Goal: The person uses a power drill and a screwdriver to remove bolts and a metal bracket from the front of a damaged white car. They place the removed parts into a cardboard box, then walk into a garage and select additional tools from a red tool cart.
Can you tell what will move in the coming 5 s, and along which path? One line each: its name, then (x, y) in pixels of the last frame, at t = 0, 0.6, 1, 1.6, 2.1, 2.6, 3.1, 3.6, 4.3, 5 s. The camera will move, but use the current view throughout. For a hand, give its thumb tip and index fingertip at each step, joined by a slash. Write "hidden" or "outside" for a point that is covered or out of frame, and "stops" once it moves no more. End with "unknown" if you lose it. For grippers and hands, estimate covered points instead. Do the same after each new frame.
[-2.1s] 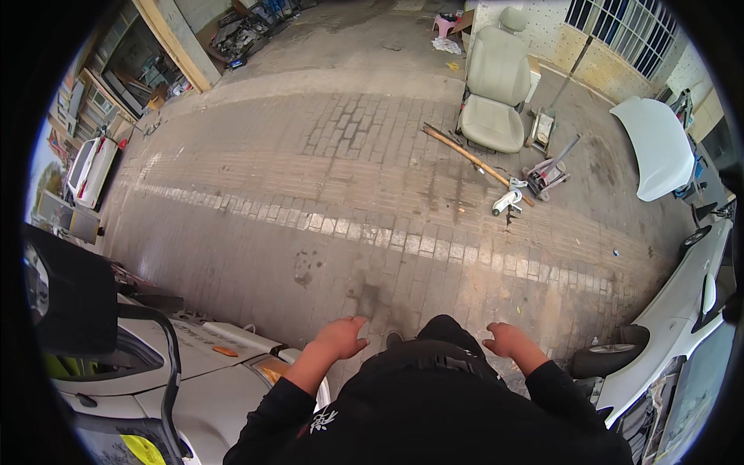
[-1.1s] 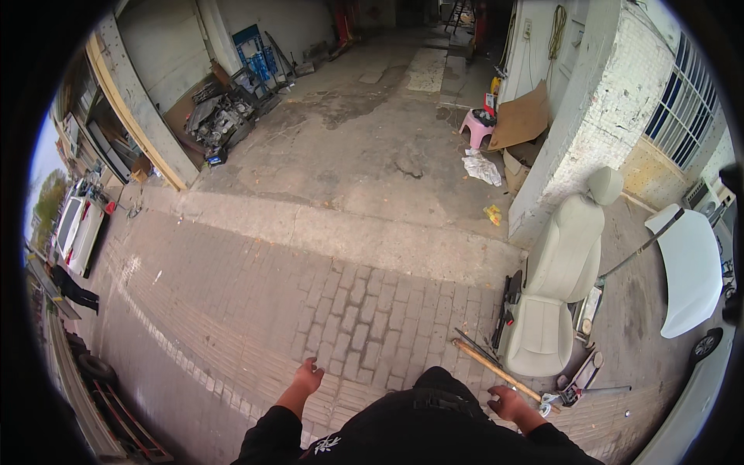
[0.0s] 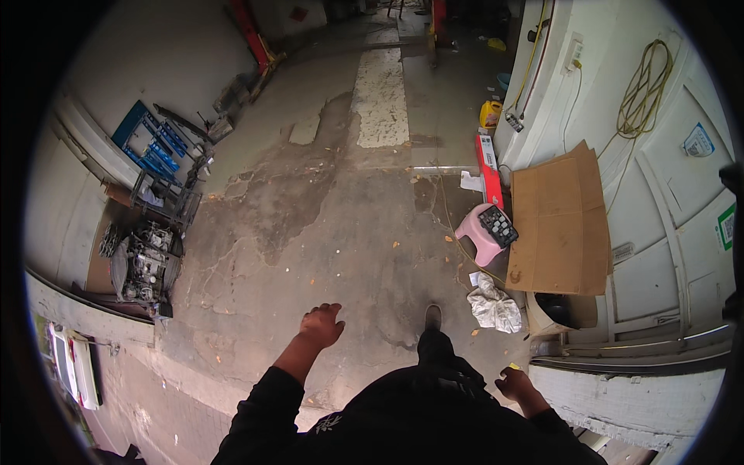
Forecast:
left hand: (343, 326)/(338, 309) (370, 26)/(375, 17) outside (355, 23)/(358, 22) (352, 45)/(351, 50) (363, 22)/(363, 23) (364, 26)/(361, 29) (379, 6)/(378, 6) (395, 3)/(394, 4) outside
right hand: (495, 382)/(500, 374) (455, 141)/(457, 140) (469, 116)/(473, 119) (419, 70)/(426, 73) (416, 43)/(419, 46) (410, 38)/(415, 40) (408, 17)/(410, 18) (416, 19)/(418, 21) (420, 2)/(423, 4) (438, 0)/(440, 2)

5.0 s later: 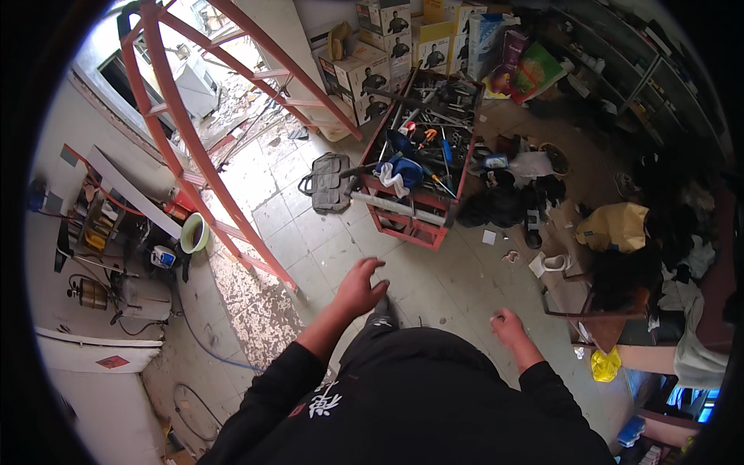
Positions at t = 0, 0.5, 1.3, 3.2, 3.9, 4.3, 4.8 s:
red tool cart: (421, 151) (421, 151) (432, 169) (429, 156) stops
blue and white cloth: (399, 170) (407, 169) (376, 176) (360, 178) (371, 191) (382, 182) (397, 183)
left hand: (386, 284)/(382, 263) (403, 192)/(408, 166) (372, 193)/(369, 187) (346, 184)/(343, 181) (364, 197)/(361, 192) (376, 187)/(372, 182) (395, 188)/(385, 186)
right hand: (490, 322)/(494, 317) (487, 265)/(496, 262) (466, 178)/(466, 172) (427, 234)/(426, 231) (401, 229)/(399, 230) (418, 175)/(420, 172) (418, 119)/(422, 115)

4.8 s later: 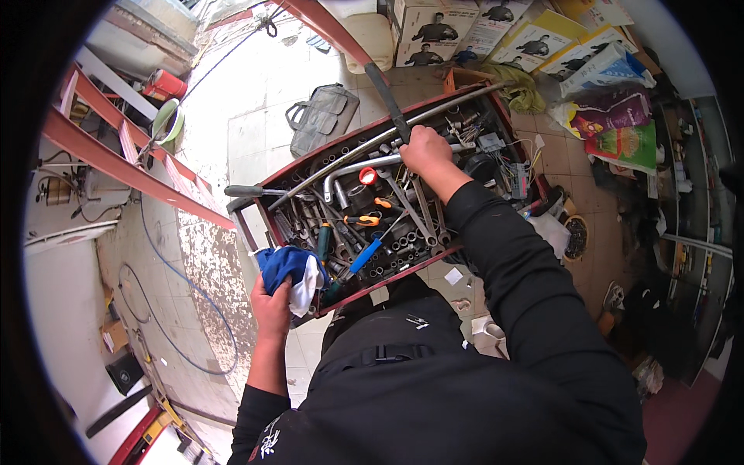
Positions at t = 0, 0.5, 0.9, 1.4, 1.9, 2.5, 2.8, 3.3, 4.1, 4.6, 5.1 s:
blue and white cloth: (291, 274) (291, 270) (295, 269) (293, 260) (227, 283) (231, 321) (226, 323) (242, 312) (275, 288) (286, 259) (279, 252)
long black bar tool: (392, 107) (517, 68) (502, 63) (497, 71) stops
L-shaped silver socket wrench: (374, 164) (374, 164) (374, 164) (374, 164) (377, 164) (392, 160) stops
green and yellow screwdriver: (323, 242) (323, 242) (323, 242) (323, 242) (323, 242) (321, 266) (325, 214) (305, 258) hidden hidden hidden
blue-handled screwdriver: (365, 256) (365, 256) (365, 256) (365, 256) (365, 256) (365, 256) (365, 256) (365, 256) (365, 256) (352, 268) (338, 275)
orange and black screwdriver: (365, 220) (365, 220) (365, 220) (365, 220) (365, 220) (365, 220) (365, 220) (365, 220) (320, 266) hidden hidden
left hand: (287, 278)/(281, 264) (285, 274)/(280, 265) (288, 272)/(283, 263) (284, 263)/(279, 254) (217, 295)/(215, 286) (227, 330)/(221, 320) (222, 329)/(218, 319) (248, 312)/(242, 303) (284, 289)/(277, 282) (326, 271)/(312, 242) (331, 266)/(325, 255)
right hand: (406, 146)/(419, 140) (484, 83)/(484, 85) (485, 91)/(490, 91) (489, 100)/(499, 96) (438, 159)/(437, 150) (333, 254)/(329, 250) (323, 221)/(332, 214) (322, 283)/(329, 261) (334, 277)/(337, 256) (380, 259)/(375, 235) (408, 248)/(404, 242)

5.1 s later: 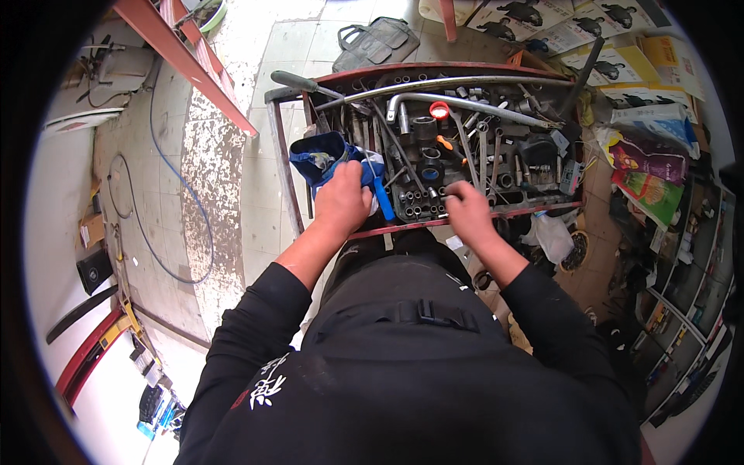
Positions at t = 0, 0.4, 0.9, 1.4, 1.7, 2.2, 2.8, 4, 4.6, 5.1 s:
orange and black screwdriver: (445, 143) (445, 143) (445, 143) (445, 143) (445, 143) (445, 143) (445, 143) (445, 143) (402, 135) (361, 134)
large socket with blue ring: (430, 176) (430, 176) (429, 175) (400, 187) (383, 168) (377, 170) hidden (373, 173) stops
large steel socket: (423, 127) (423, 127) (423, 127) (423, 127) (423, 127) (420, 126) (405, 164) (356, 112) stops
bunch of silver wrenches: (473, 155) (473, 155) (473, 155) (473, 155) (473, 155) (473, 155) (473, 155) (470, 152) (428, 169) (386, 170)
left hand: (363, 190)/(361, 176) (383, 188)/(412, 166) (371, 187)/(376, 168) (369, 173)/(366, 151) (358, 176)/(360, 161) (364, 175)/(359, 160) (397, 180)/(398, 142) (360, 149)/(348, 122) (434, 161)/(439, 164) (390, 161)/(397, 172)
right hand: (451, 197)/(447, 190) (456, 206)/(455, 205) (436, 188)/(447, 182) (399, 194)/(416, 189) (373, 183)/(382, 173) (426, 140)/(431, 123) (405, 182)/(411, 172) (466, 178)/(478, 166) (419, 178)/(420, 168) (491, 132)/(488, 126)

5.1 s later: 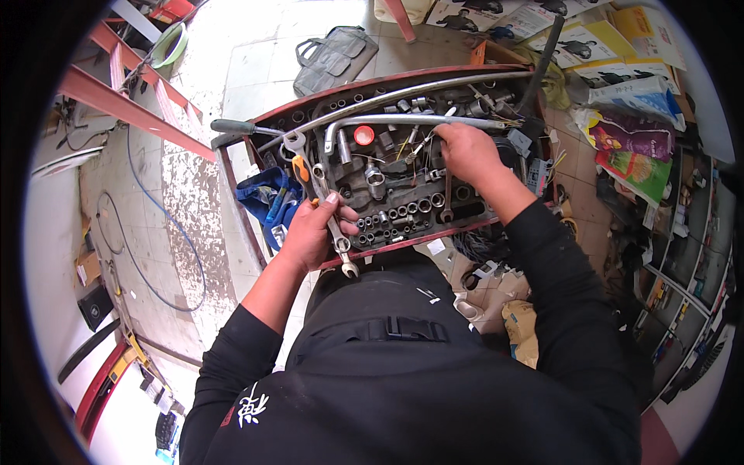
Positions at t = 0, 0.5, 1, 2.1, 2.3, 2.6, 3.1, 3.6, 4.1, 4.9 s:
L-shaped silver socket wrench: (409, 119) (409, 119) (385, 124) (359, 130) stops
orange and black screwdriver: (302, 170) (284, 178) (278, 182) (259, 185) (262, 183) (263, 185) (259, 189) (263, 189) (347, 182) (270, 162)
bunch of silver wrenches: (327, 207) (310, 213) (304, 216) (290, 220) (293, 219) (296, 221) (294, 222) (298, 220) (346, 186) (290, 190)
long steel bar: (393, 95) (393, 95) (393, 95) (385, 99) (387, 108) (384, 108) (379, 109) (388, 108) stops
left hand: (333, 194)/(343, 203) (315, 199)/(324, 207) (309, 202)/(319, 209) (291, 202)/(301, 209) (294, 199)/(302, 206) (294, 202)/(303, 207) (292, 204)/(300, 211) (295, 206)/(304, 212) (341, 207)/(336, 209) (301, 194)/(271, 178)
right hand: (442, 143)/(439, 136) (446, 154)/(441, 152) (444, 136)/(441, 124) (397, 123)/(397, 95) (396, 128)/(398, 103) (389, 128)/(395, 103) (371, 117)/(387, 106) (360, 96)/(376, 96) (378, 107)/(371, 102) (344, 108)/(362, 100)

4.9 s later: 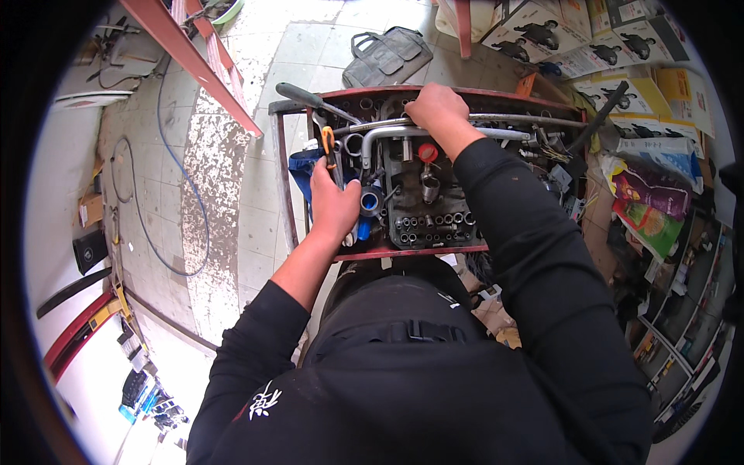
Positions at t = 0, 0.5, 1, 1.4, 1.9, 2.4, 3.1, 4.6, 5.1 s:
bunch of silver wrenches: (336, 174) (337, 165) (340, 169) (344, 176) (344, 176) (344, 176) (344, 176) (337, 157) (363, 174)
small chrome socket: hidden hidden hidden (380, 218) (358, 284) (319, 310) (322, 308) hidden hidden
left hand: (352, 180)/(322, 158) (354, 202)/(344, 180) (350, 210)/(342, 190) (362, 251)/(369, 216) (372, 293)/(362, 274) (333, 316)/(319, 301) (337, 315)/(324, 299) (332, 282)/(339, 293) (334, 282)/(342, 295)
right hand: (411, 108)/(428, 104) (421, 104)/(434, 101) (426, 104)/(427, 101) (379, 224)/(374, 207) (368, 291)/(357, 274) (437, 278)/(433, 269) (413, 228)/(413, 225) (343, 228)/(335, 195) (370, 193)/(370, 181)

